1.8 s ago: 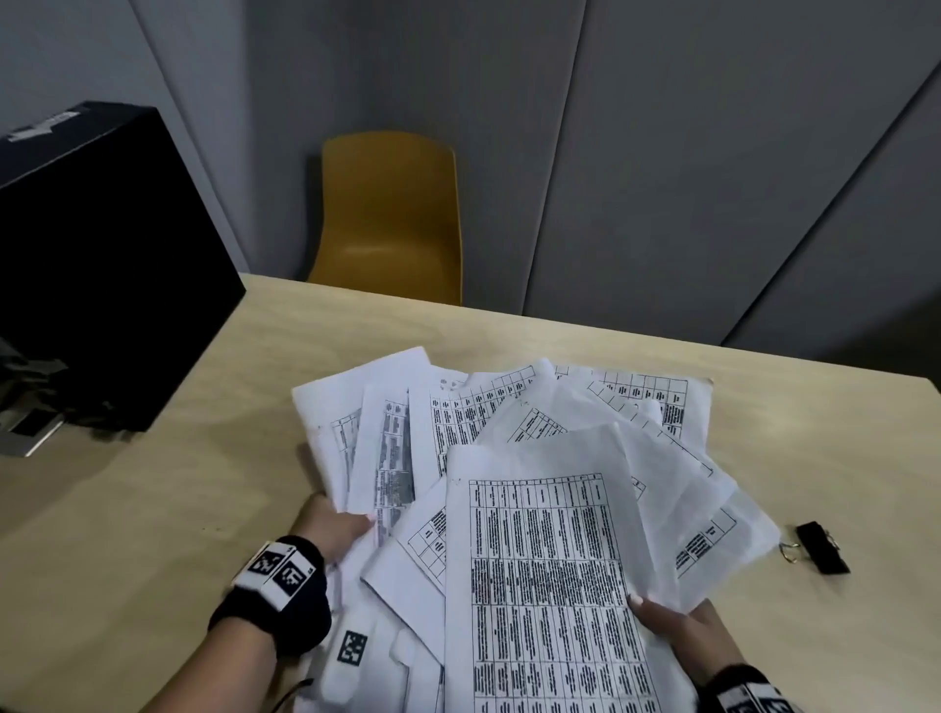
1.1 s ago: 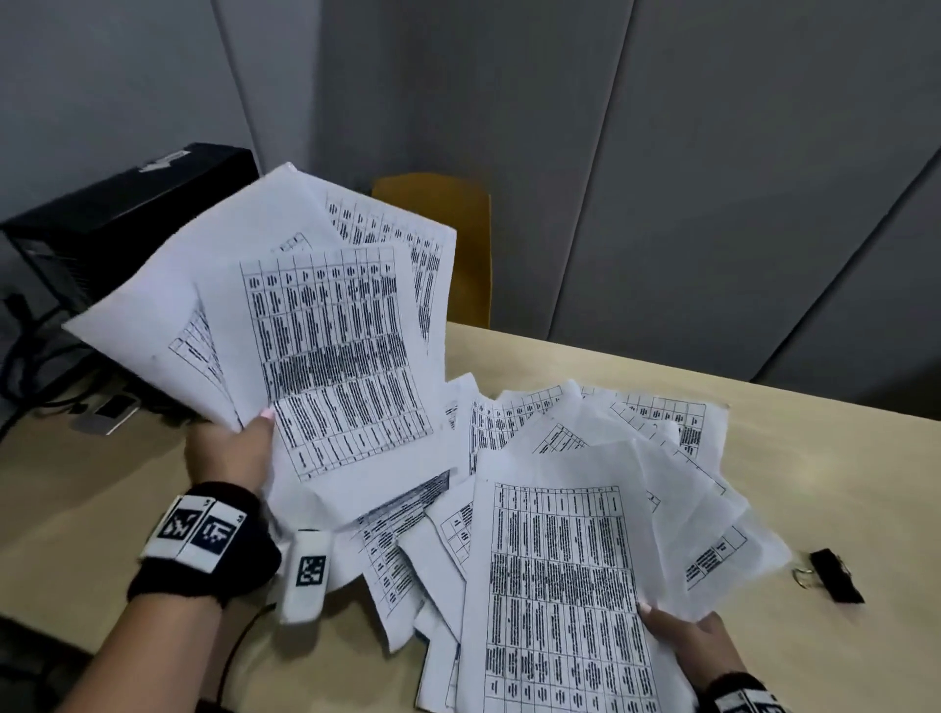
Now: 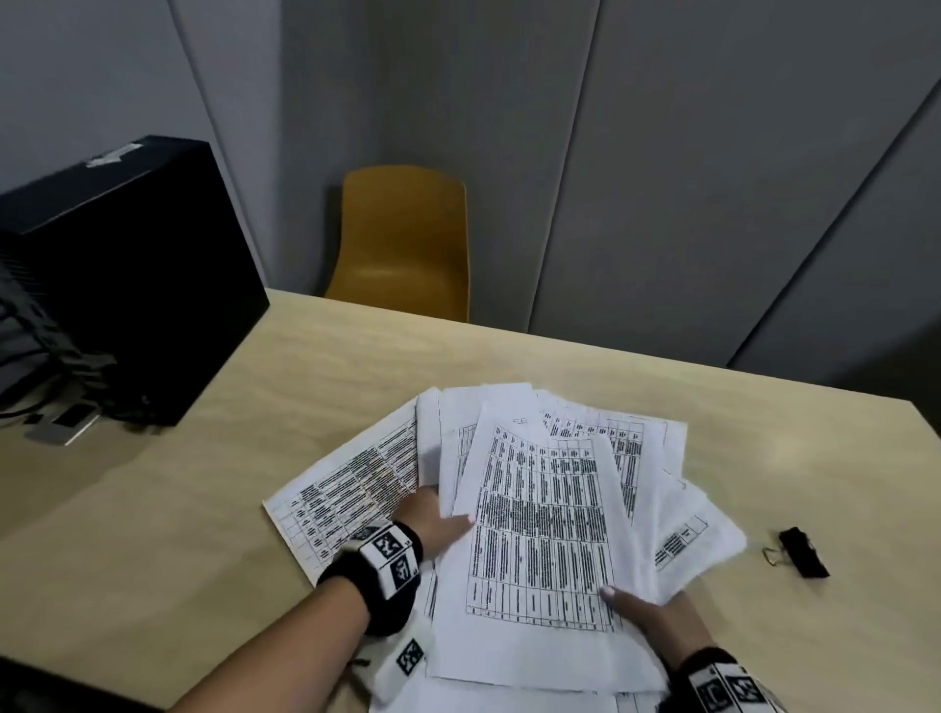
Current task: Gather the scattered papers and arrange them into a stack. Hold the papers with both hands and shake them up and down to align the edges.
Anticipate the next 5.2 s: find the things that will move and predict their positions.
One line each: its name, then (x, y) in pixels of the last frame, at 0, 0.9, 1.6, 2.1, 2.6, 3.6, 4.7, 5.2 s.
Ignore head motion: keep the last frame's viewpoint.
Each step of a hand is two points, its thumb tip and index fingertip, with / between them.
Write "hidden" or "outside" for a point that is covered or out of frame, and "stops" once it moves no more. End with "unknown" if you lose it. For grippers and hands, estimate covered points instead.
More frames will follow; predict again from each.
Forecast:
stack of printed papers: (535, 537) (558, 531) (539, 550) (522, 551) (513, 525) (535, 399) (540, 400) (544, 411)
left hand: (467, 511)/(454, 505) (411, 511)/(436, 534) (460, 583)/(464, 585) (427, 569)/(415, 559) (410, 580)/(412, 543) (437, 438)/(420, 392) (437, 445)/(418, 400) (452, 457)/(436, 415)
right hand: (595, 581)/(617, 576) (611, 595)/(626, 587) (611, 608)/(626, 610) (587, 615)/(612, 601) (578, 618)/(580, 587) (613, 498)/(632, 470) (629, 500)/(651, 460) (625, 497)/(652, 466)

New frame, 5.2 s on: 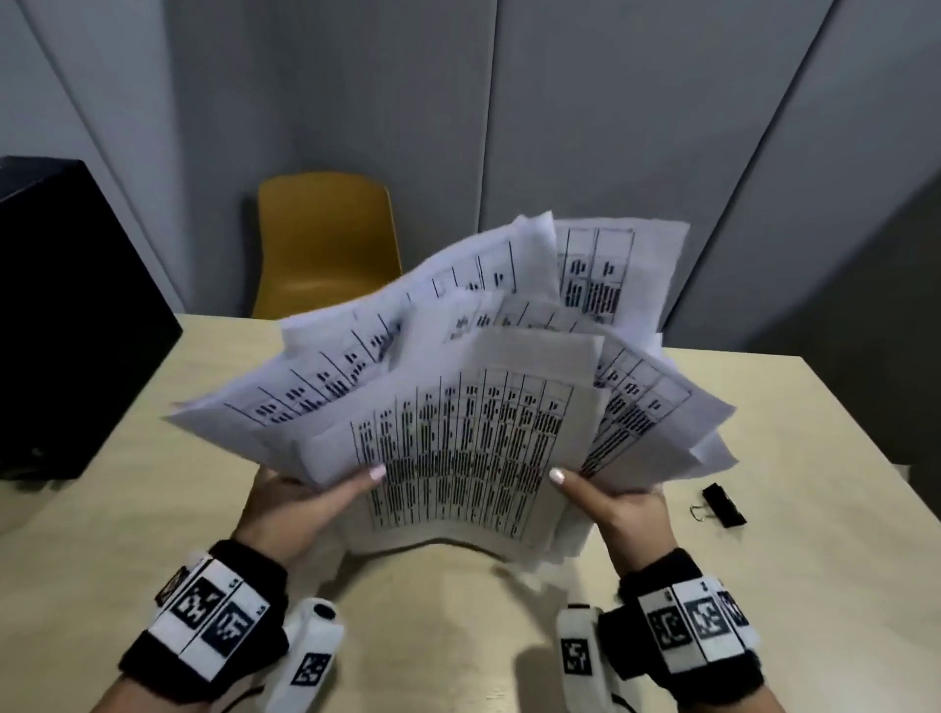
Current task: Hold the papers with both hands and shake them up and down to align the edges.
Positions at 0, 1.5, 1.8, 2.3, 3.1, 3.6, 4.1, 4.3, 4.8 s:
stack of printed papers: (468, 409) (448, 451) (446, 426) (464, 459) (463, 468) (451, 478) (445, 465) (445, 433) (456, 449)
left hand: (380, 467)/(358, 427) (383, 477)/(358, 435) (369, 466)/(344, 423) (387, 475)/(371, 430) (407, 503)/(383, 433) (377, 503)/(345, 414) (369, 461)/(366, 442) (373, 456)/(369, 436) (387, 483)/(375, 437)
right hand: (554, 480)/(573, 447) (561, 488)/(568, 418) (586, 469)/(575, 417) (533, 487)/(539, 408) (534, 492)/(567, 394) (545, 496)/(570, 404) (520, 465)/(527, 436) (541, 447)/(563, 412) (632, 362)/(619, 366)

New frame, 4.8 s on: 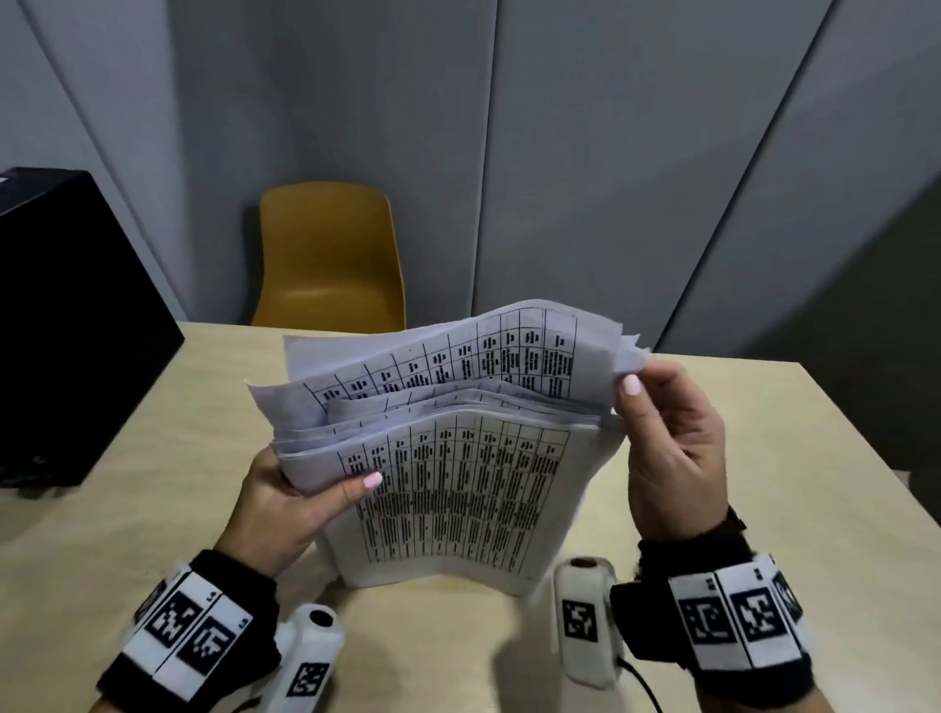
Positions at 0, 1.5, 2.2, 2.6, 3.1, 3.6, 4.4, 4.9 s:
stack of printed papers: (456, 456) (443, 481) (448, 474) (456, 496) (441, 456) (441, 453) (436, 461) (433, 467)
left hand: (388, 490)/(377, 444) (377, 447)/(367, 455) (400, 428)/(350, 309) (386, 461)/(373, 390) (372, 424)/(289, 345) (368, 417)/(349, 364) (361, 428)/(311, 348) (352, 430)/(340, 365)
right hand: (629, 369)/(616, 373) (520, 451)/(532, 429) (550, 443)/(556, 393) (551, 428)/(579, 385) (536, 442)/(572, 363) (536, 434)/(547, 371) (526, 440)/(538, 379) (517, 444)/(583, 359)

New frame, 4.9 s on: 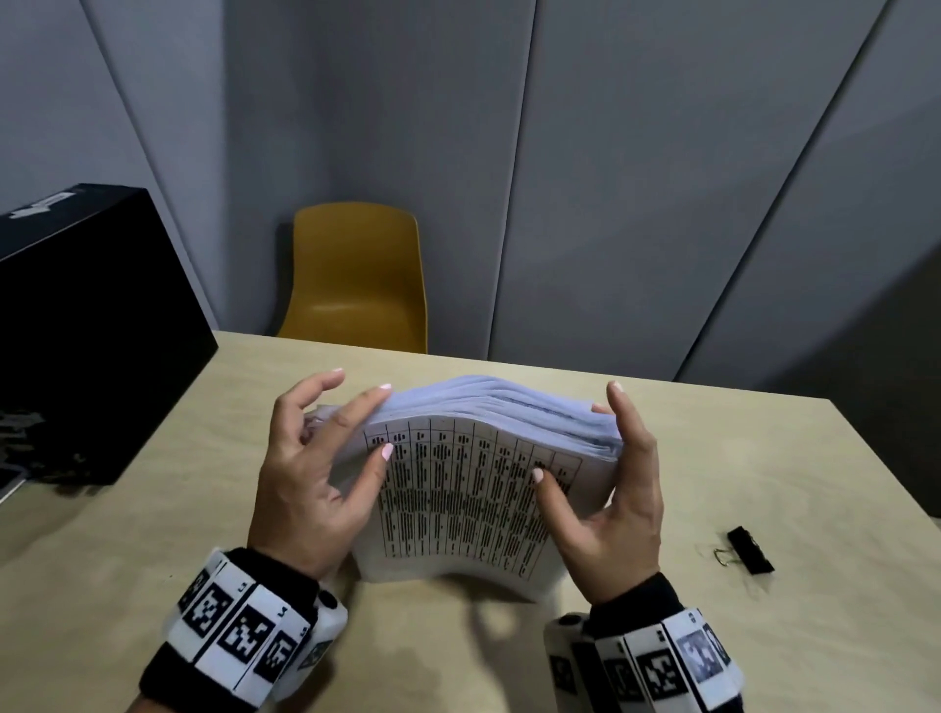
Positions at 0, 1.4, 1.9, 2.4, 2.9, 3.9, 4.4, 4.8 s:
stack of printed papers: (463, 488) (471, 484) (461, 490) (460, 486) (463, 490) (470, 492) (401, 445) (472, 502)
left hand: (386, 447)/(377, 383) (421, 493)/(397, 443) (387, 454)/(364, 379) (367, 449)/(391, 397) (413, 513)/(363, 408) (409, 527)/(391, 528) (378, 509)/(385, 499) (338, 520)/(356, 490)
right hand: (546, 470)/(615, 388) (546, 491)/(565, 446) (551, 474)/(578, 398) (550, 464)/(552, 404) (527, 496)/(550, 440) (516, 552)/(518, 536) (521, 540)/(576, 506) (568, 550)/(563, 545)

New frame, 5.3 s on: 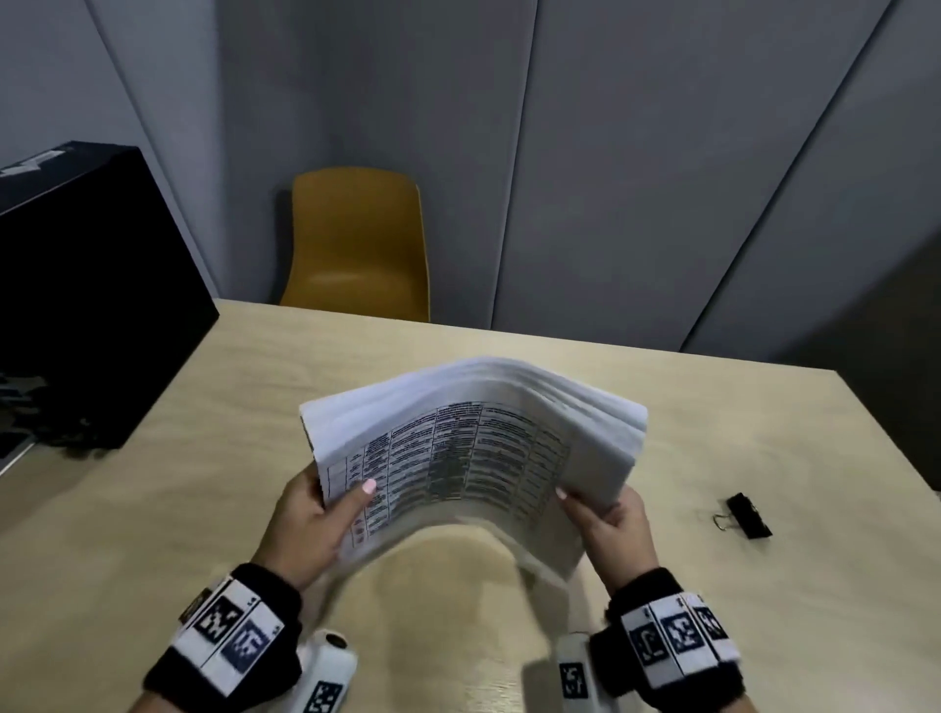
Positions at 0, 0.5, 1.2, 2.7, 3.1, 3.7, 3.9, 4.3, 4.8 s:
stack of printed papers: (468, 453) (465, 464) (459, 469) (453, 467) (453, 464) (440, 469) (444, 469) (445, 465) (442, 458)
left hand: (373, 486)/(376, 460) (377, 471)/(375, 455) (315, 388)/(355, 425) (343, 395)/(348, 427) (325, 399)/(333, 402) (351, 458)/(346, 426) (347, 459)/(343, 429) (357, 456)/(341, 417) (347, 437)/(323, 377)
right hand: (556, 500)/(556, 485) (549, 495)/(557, 465) (613, 419)/(606, 410) (569, 426)/(597, 414) (572, 421)/(619, 389) (510, 472)/(514, 385) (555, 463)/(554, 411) (548, 470)/(584, 410) (551, 454)/(585, 392)

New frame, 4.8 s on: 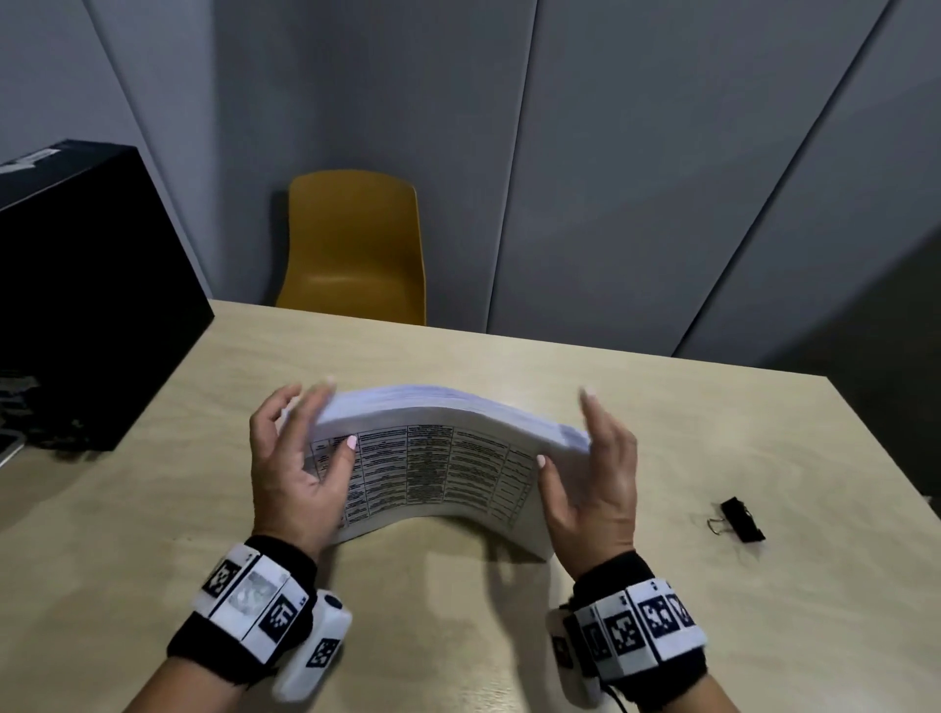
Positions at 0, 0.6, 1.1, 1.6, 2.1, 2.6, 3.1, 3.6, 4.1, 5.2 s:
stack of printed papers: (441, 462) (438, 461) (445, 460) (444, 471) (454, 428) (464, 449) (462, 460) (455, 457) (454, 461) (459, 456)
left hand: (346, 440)/(322, 380) (328, 441)/(319, 383) (359, 475)/(358, 463) (365, 505)/(364, 504) (403, 507)/(420, 514) (398, 468)/(390, 446) (395, 445)/(397, 445) (346, 379)/(354, 344) (377, 409)/(388, 350) (402, 440)/(403, 420)
right hand: (550, 457)/(585, 396) (543, 466)/(572, 397) (525, 493)/(537, 484) (527, 532)/(532, 522) (504, 475)/(519, 448) (512, 482)/(519, 491) (530, 459)/(538, 447) (578, 395)/(593, 348) (541, 424)/(553, 359) (518, 453)/(516, 433)

